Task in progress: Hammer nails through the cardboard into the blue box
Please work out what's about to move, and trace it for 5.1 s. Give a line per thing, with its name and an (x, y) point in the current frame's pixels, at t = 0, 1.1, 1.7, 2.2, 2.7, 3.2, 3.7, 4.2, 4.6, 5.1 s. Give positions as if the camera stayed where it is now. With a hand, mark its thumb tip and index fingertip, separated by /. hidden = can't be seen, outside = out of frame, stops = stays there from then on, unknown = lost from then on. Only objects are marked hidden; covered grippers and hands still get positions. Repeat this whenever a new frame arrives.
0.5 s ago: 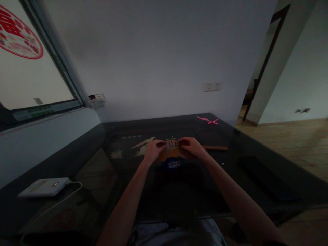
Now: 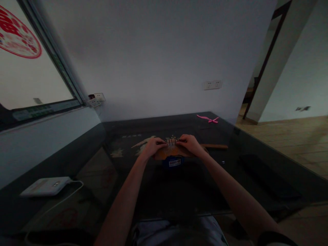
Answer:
thin metal nail: (168, 143) (156, 139) (129, 156) (132, 157) (130, 157) hidden hidden hidden hidden (126, 160)
thin metal nail: (176, 142) (176, 141) (184, 131) (138, 180) (134, 157) (135, 155) (134, 155) (134, 156) (134, 157) (134, 159)
left hand: (167, 145)/(166, 146) (156, 136)/(157, 137) (131, 156)/(131, 157) (133, 157)/(133, 156) (131, 156)/(131, 154) (131, 157)/(133, 154) (128, 157)/(131, 154) (129, 157)/(132, 155) (130, 157)/(132, 156) (164, 146)/(166, 144)
right hand: (177, 143)/(179, 145) (177, 140)/(180, 145) (186, 130)/(183, 132) (139, 180)/(140, 182) (135, 158)/(136, 158) (134, 154)/(135, 154) (135, 156)/(134, 155) (134, 179)/(129, 177) (160, 176)/(155, 177) (176, 144)/(175, 144)

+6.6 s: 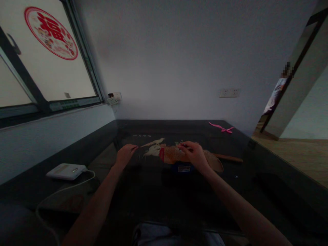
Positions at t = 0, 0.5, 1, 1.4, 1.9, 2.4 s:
thin metal nail: (138, 148) (135, 155) (137, 157) (139, 155) hidden hidden
thin metal nail: (179, 145) (143, 157) (144, 155) (143, 155) hidden hidden
left hand: (137, 148)/(139, 148) (133, 156)/(136, 156) (132, 159)/(139, 157) (137, 156)/(141, 154) (146, 161)/(150, 155) (149, 164)/(150, 155)
right hand: (179, 146)/(178, 149) (144, 159)/(142, 160) (145, 156)/(144, 158) (144, 158)/(142, 157) (167, 196)/(161, 197) (180, 189)/(174, 189)

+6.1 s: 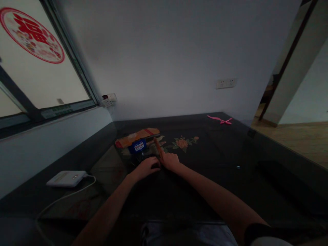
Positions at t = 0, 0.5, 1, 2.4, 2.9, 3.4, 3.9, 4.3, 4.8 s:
left hand: (159, 170)/(159, 169) (142, 166)/(142, 166) (145, 166)/(143, 166) (161, 150)/(162, 151) (187, 179)/(184, 182) stops
right hand: (160, 159)/(162, 153) (159, 160)/(160, 153) (157, 160)/(160, 156) (177, 158)/(176, 161) (180, 163)/(183, 170) stops

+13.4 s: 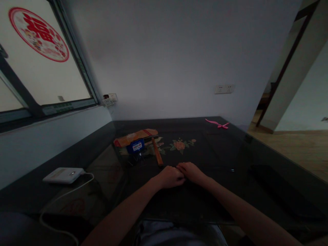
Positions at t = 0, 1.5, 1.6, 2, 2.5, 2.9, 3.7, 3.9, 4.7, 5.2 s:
brown cardboard piece with red stripes: (136, 137) (138, 136) (141, 136) (152, 140) (168, 145) (182, 150) stops
small blue box: (136, 146) (136, 146) (138, 147) (149, 152) (163, 157) (176, 162) (178, 165) stops
hammer with wooden handle: (157, 151) (155, 146) (155, 146) (163, 146) (190, 147) (204, 146) stops
left hand: (183, 181)/(180, 182) (139, 141)/(135, 132) unknown
right hand: (177, 167)/(179, 173) (154, 153)/(155, 148) (156, 152)/(155, 148) (164, 151)/(161, 144) (192, 153)/(189, 147) (210, 158)/(207, 150) (211, 160)/(209, 153) stops

